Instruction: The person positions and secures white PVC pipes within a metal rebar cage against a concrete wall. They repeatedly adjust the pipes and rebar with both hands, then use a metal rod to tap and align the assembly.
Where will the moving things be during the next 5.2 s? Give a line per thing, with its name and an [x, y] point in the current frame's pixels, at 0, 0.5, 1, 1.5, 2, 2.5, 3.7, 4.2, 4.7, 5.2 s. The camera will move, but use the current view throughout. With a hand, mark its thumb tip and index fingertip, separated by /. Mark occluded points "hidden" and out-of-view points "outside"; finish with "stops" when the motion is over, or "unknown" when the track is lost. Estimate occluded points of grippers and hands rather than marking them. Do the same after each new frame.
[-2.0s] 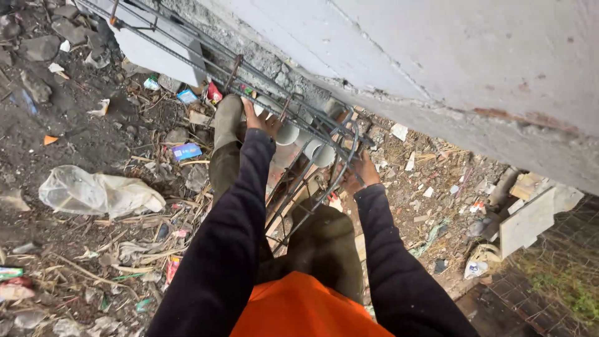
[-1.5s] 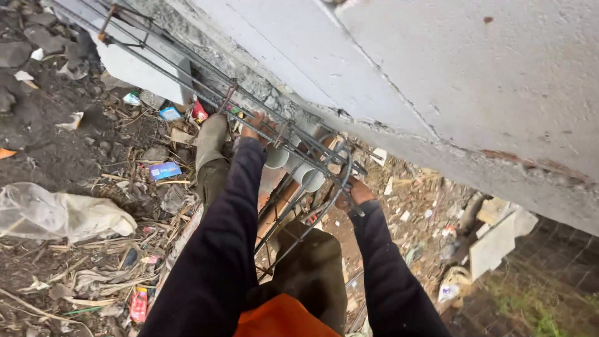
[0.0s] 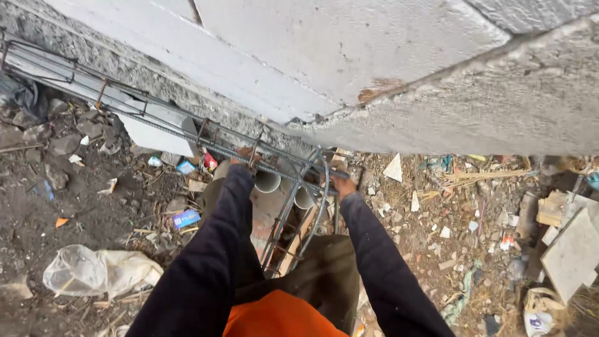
steel rebar cage: [267, 157] [263, 162] [269, 167] [282, 166] [279, 168] [290, 171] [277, 166] [280, 165] [263, 165] [266, 168]
left hand: [247, 149]/[251, 151] [248, 147]/[254, 149] [257, 146]/[259, 144] [272, 213]/[257, 196] [306, 231]/[270, 200] [296, 236]/[264, 201] [277, 233]/[242, 199] [283, 233]/[245, 199] [269, 174]/[270, 174] [265, 157]/[264, 161]
right hand: [333, 174]/[328, 172] [335, 177]/[332, 170] [346, 185]/[348, 183] [308, 228]/[304, 228] [302, 229]/[302, 226] [334, 182]/[334, 168] [329, 181]/[327, 162] [321, 185]/[326, 162] [302, 206]/[302, 202] [302, 210]/[290, 210]

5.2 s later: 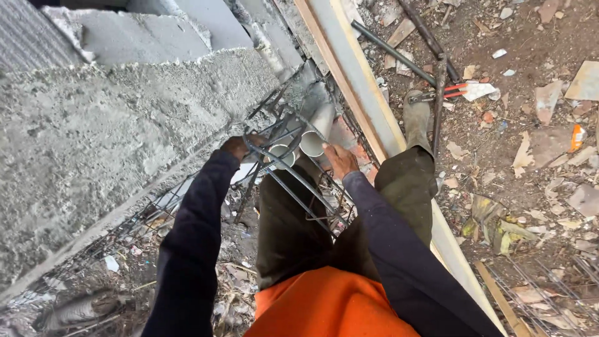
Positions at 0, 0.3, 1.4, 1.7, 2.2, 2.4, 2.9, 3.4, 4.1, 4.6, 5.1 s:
steel rebar cage: [262, 150] [262, 148] [249, 156] [241, 162] [243, 159] [246, 156] [255, 149] [250, 152] [251, 159] stops
left hand: [254, 142]/[262, 140] [249, 144]/[254, 143] [225, 163]/[231, 170] [223, 165]/[228, 177] [228, 165]/[229, 186] [232, 165]/[234, 166] [262, 144]/[264, 124] [265, 133]/[268, 124] [259, 138]/[261, 137] [258, 138]/[261, 137] [260, 135]/[263, 128]
right hand: [327, 146]/[328, 147] [329, 148]/[336, 157] [326, 152]/[332, 161] [300, 111]/[293, 103] [270, 114]/[297, 117] [277, 117]/[287, 122] [283, 115]/[289, 119] [269, 123]/[279, 122] [285, 104]/[280, 87] [292, 112]/[279, 102] [285, 115]/[280, 90]

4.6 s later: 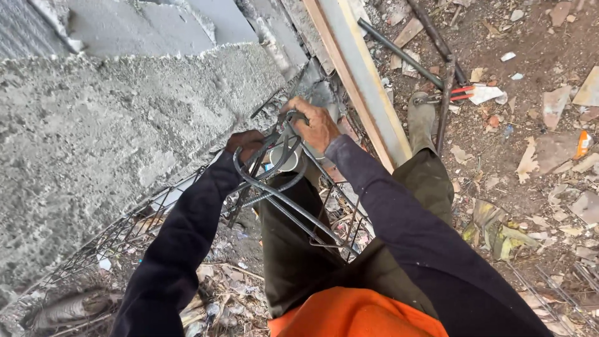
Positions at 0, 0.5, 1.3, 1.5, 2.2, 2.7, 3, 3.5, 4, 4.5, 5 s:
steel rebar cage: [253, 170] [253, 175] [246, 176] [247, 174] [255, 178] [256, 172] [253, 171] [258, 162] stops
left hand: [262, 147]/[265, 146] [264, 144]/[267, 136] [270, 151]/[275, 119] [253, 152]/[276, 120] [271, 143]/[263, 126] [279, 138]/[270, 118] [280, 141]/[276, 113] [283, 135]/[286, 110] [283, 137]/[288, 115] [285, 135]/[290, 115] [280, 138]/[286, 119]
right hand: [300, 123]/[286, 113] [291, 125]/[285, 99] [296, 119]/[288, 109] [294, 119]/[288, 113] [292, 126]/[285, 119] [293, 121]/[284, 106] [296, 120]/[284, 107] [304, 109]/[299, 107] [300, 112]/[293, 108] [293, 111]/[290, 108] [292, 106]/[289, 103]

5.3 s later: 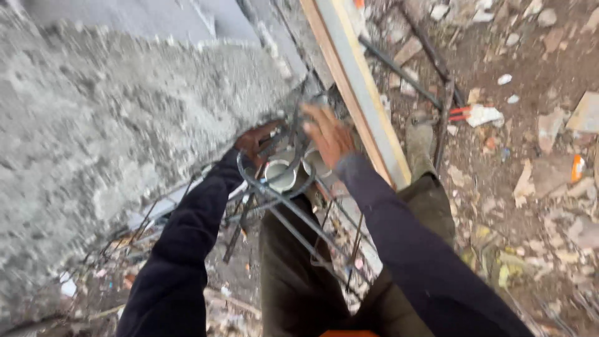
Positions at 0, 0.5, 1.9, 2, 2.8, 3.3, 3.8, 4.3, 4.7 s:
steel rebar cage: [255, 178] [256, 177] [264, 164] [263, 165] [250, 177] [265, 172] [258, 181] stops
left hand: [277, 150]/[285, 132] [272, 148]/[279, 130] [246, 164]/[240, 146] [249, 162]/[244, 146] [245, 158]/[243, 129] [276, 217]/[278, 215] [275, 170]/[262, 158] [258, 156]/[263, 146] [265, 156]/[261, 143]
right hand: [310, 125]/[306, 111] [321, 129]/[321, 119] [318, 134]/[321, 137] [317, 133]/[321, 137] [296, 140]/[287, 131] [276, 147]/[263, 126] [282, 141]/[267, 134] [286, 142]/[271, 138] [284, 143]/[271, 138]

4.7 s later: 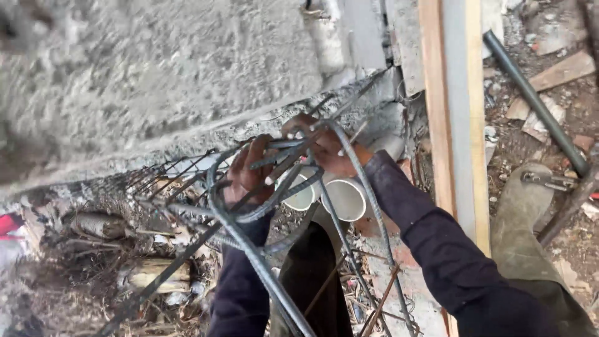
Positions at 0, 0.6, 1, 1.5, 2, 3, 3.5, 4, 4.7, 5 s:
steel rebar cage: [239, 197] [217, 198] [235, 203] [243, 195] [248, 196] [250, 199] [245, 189] [247, 191] [255, 190] [274, 181]
left hand: [268, 160]/[267, 140] [254, 141]/[255, 142] [245, 155]/[261, 143] [261, 143]/[264, 135] [274, 150]/[276, 130] [283, 177]/[261, 151] [348, 215]/[327, 188] [344, 222]/[347, 214] [364, 199]/[366, 187] [354, 201]/[357, 188]
right hand: [307, 147]/[287, 135] [314, 157]/[299, 140] [322, 153]/[312, 144] [383, 192]/[371, 184] [386, 202]/[384, 193] [376, 217]/[393, 186] [379, 213]/[376, 188] [380, 222]/[381, 183] [372, 213]/[373, 188] [376, 214]/[383, 191]

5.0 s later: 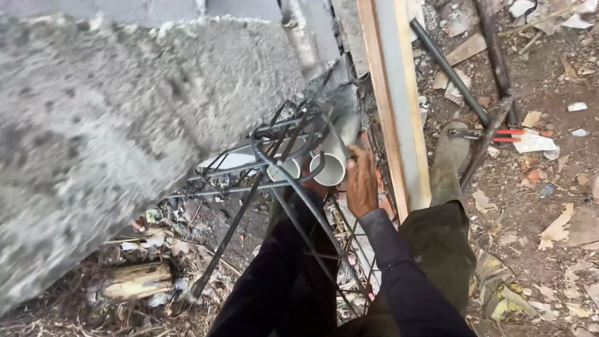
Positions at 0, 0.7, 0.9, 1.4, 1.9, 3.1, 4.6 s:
steel rebar cage: [267, 157] [273, 147] [278, 153] [287, 131] [262, 150] [275, 163] [288, 161]
left hand: [327, 166]/[327, 157] [267, 174]/[271, 165] [263, 168]/[264, 163] [262, 119]/[262, 112] [229, 130]/[228, 125] [233, 134]/[234, 133] [249, 129]/[242, 130]
right hand: [351, 161]/[353, 147] [356, 143]/[356, 138] [349, 121]/[349, 127] [381, 118]/[385, 115] [326, 125]/[322, 129] [273, 154]/[290, 119] [276, 154]/[314, 121]

